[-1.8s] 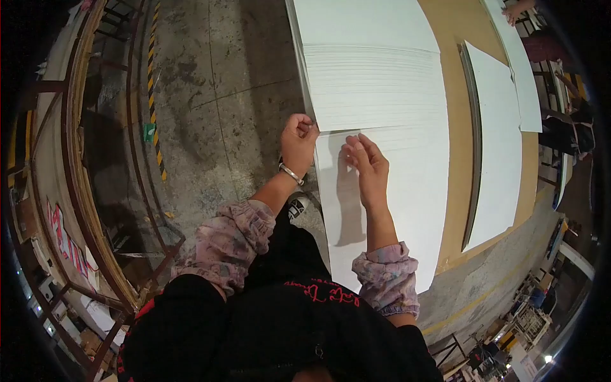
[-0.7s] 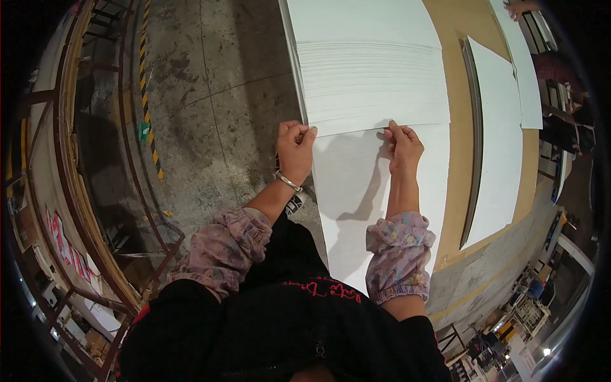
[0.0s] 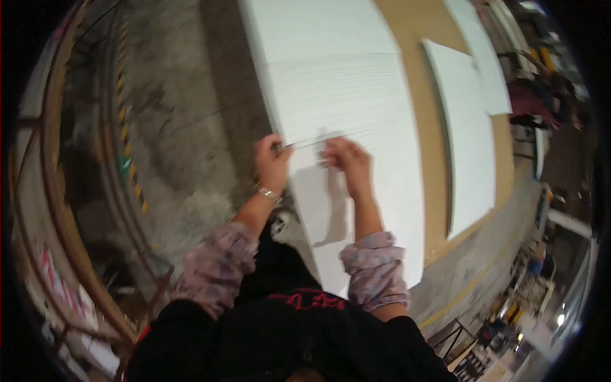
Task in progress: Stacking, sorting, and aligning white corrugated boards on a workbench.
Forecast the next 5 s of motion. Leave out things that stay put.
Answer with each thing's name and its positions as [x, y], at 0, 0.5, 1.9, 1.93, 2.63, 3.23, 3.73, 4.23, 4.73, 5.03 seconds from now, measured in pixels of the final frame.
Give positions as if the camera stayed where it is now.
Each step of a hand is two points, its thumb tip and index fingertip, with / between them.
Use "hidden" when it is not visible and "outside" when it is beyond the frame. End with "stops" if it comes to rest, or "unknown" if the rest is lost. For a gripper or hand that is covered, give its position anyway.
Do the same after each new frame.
fanned stack of white corrugated boards: [329, 63] [314, 35] [311, 57] [311, 58] stops
left hand: [288, 149]/[279, 139] [268, 148]/[264, 147] [272, 149]/[264, 144] [273, 149]/[265, 144] [272, 145]/[266, 148] [275, 142]/[260, 136] [272, 145]/[266, 144] [272, 153]/[258, 142] [274, 157]/[262, 140] [273, 154]/[268, 147]
right hand: [337, 143]/[331, 142] [336, 129]/[329, 132] [332, 135]/[325, 138] [333, 135]/[327, 138] [329, 132]/[332, 137] [316, 140]/[307, 140] [330, 129]/[329, 132] [336, 135]/[333, 136] [354, 138]/[347, 136] [352, 128]/[351, 126]

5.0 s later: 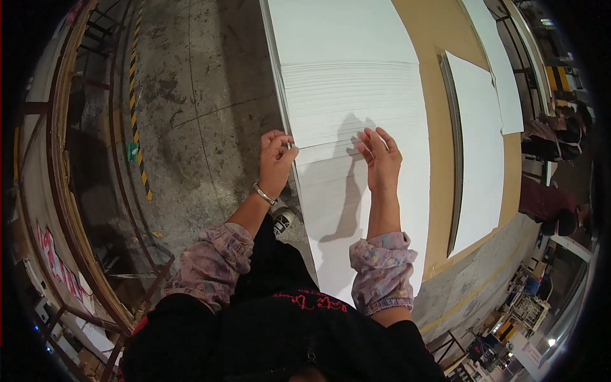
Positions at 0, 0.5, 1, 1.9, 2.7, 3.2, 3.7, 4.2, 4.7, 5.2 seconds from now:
fanned stack of white corrugated boards: [347, 62] [351, 63] [347, 65] [347, 60] [347, 60] [344, 46] [345, 33] [352, 48] [350, 52] [347, 51]
left hand: [297, 149]/[293, 142] [300, 143]/[299, 144] [298, 143]/[294, 145] [298, 137]/[289, 135] [295, 138]/[291, 143] [296, 137]/[286, 131] [296, 135]/[294, 126] [304, 127]/[301, 133] [298, 131]/[295, 134] [295, 131]/[286, 127]
right hand: [376, 134]/[375, 131] [368, 139]/[358, 142] [369, 135]/[370, 140] [345, 139]/[334, 136] [357, 128]/[359, 134] [349, 130]/[341, 131] [341, 130]/[326, 128] [341, 132]/[325, 132] [372, 119]/[372, 123] [367, 124]/[361, 130]

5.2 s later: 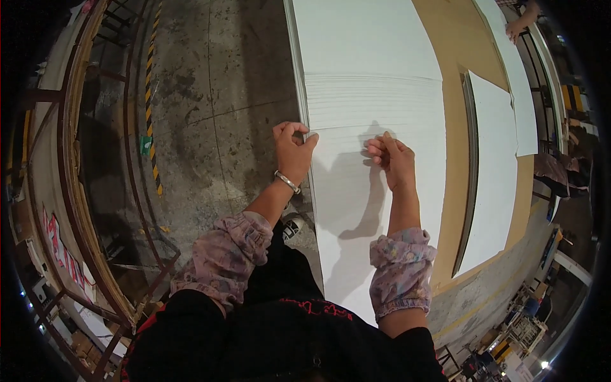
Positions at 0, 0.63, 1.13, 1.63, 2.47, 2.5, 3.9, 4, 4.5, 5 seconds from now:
left hand: [314, 137]/[305, 132] [319, 124]/[314, 128] [320, 122]/[313, 131] [321, 127]/[314, 133] [325, 137]/[316, 137] [325, 137]/[316, 136] [318, 125]/[313, 130] [316, 124]/[311, 128] [321, 131]/[312, 123] [320, 129]/[313, 128]
right hand: [384, 136]/[377, 140] [364, 139]/[350, 143] [415, 119]/[412, 126] [415, 122]/[414, 129] [417, 126]/[413, 135] [416, 127]/[411, 136] [377, 128]/[377, 132] [376, 126]/[375, 130] [366, 136]/[356, 136] [381, 125]/[378, 128]

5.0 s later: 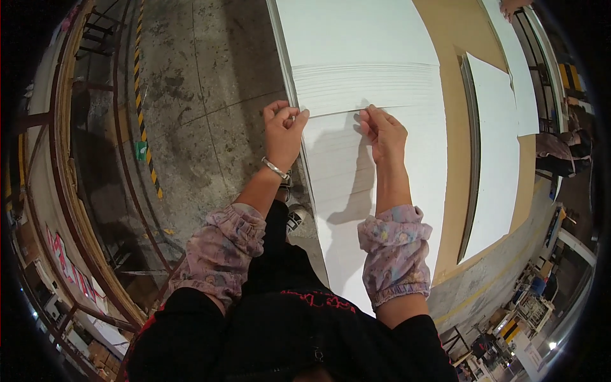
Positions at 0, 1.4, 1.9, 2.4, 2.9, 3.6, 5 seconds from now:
fanned stack of white corrugated boards: [361, 53] [364, 46] [357, 45] [357, 41] [360, 35] [359, 28] [356, 25]
left hand: [308, 116]/[301, 115] [305, 113]/[300, 108] [299, 106]/[294, 110] [306, 111]/[297, 106] [308, 109]/[302, 105] [306, 106]/[299, 100] [300, 98]/[295, 97]
right hand: [372, 107]/[369, 110] [375, 102]/[369, 105] [371, 98]/[372, 104] [353, 111]/[344, 111] [361, 99]/[359, 102] [356, 103]/[346, 106] [361, 88]/[364, 94]

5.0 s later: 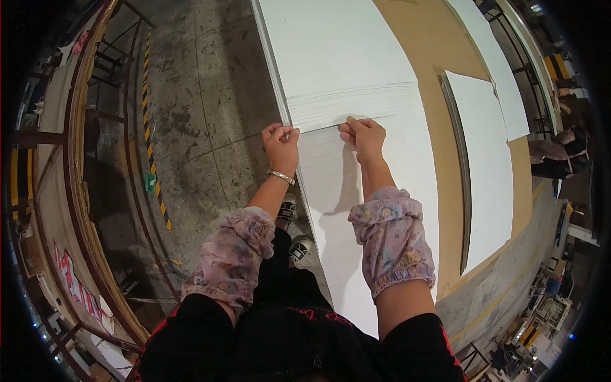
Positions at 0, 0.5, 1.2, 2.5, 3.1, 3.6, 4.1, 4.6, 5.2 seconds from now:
fanned stack of white corrugated boards: [339, 62] [336, 61] [342, 59] [347, 67] [342, 68] [339, 70] [349, 67] [332, 41] [340, 72]
left hand: [298, 130]/[293, 129] [302, 134]/[296, 131] [309, 140]/[303, 138] [306, 148]/[298, 134] [301, 141]/[295, 145] [300, 141]/[294, 143] [308, 144]/[301, 139] [292, 145]/[288, 144] [297, 154]/[291, 148]
right hand: [348, 117]/[351, 122] [353, 127]/[349, 135] [353, 125]/[354, 129] [370, 142]/[363, 140] [376, 129]/[375, 132] [371, 128]/[370, 132] [363, 131]/[359, 132] [390, 121]/[402, 121] [406, 122]/[417, 126]

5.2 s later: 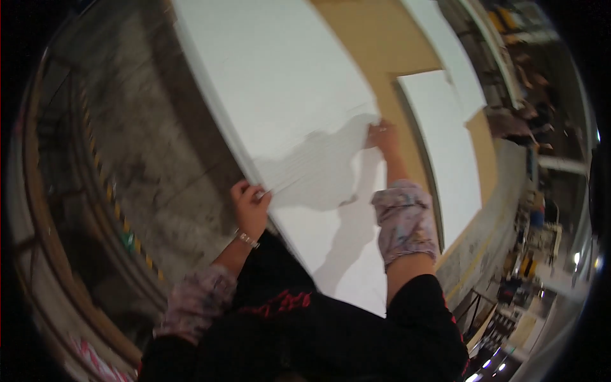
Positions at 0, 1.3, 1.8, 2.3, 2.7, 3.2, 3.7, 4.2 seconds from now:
left hand: [260, 197]/[253, 194] [264, 192]/[253, 192] [262, 190]/[250, 189] [257, 190]/[251, 184] [255, 182]/[252, 185] stops
right hand: [355, 124]/[366, 124] [341, 148]/[345, 139] [297, 191]/[291, 184] [301, 161]/[300, 163] [295, 162]/[297, 165] [300, 160]/[296, 165] [292, 172]/[287, 169] [314, 153]/[313, 153]

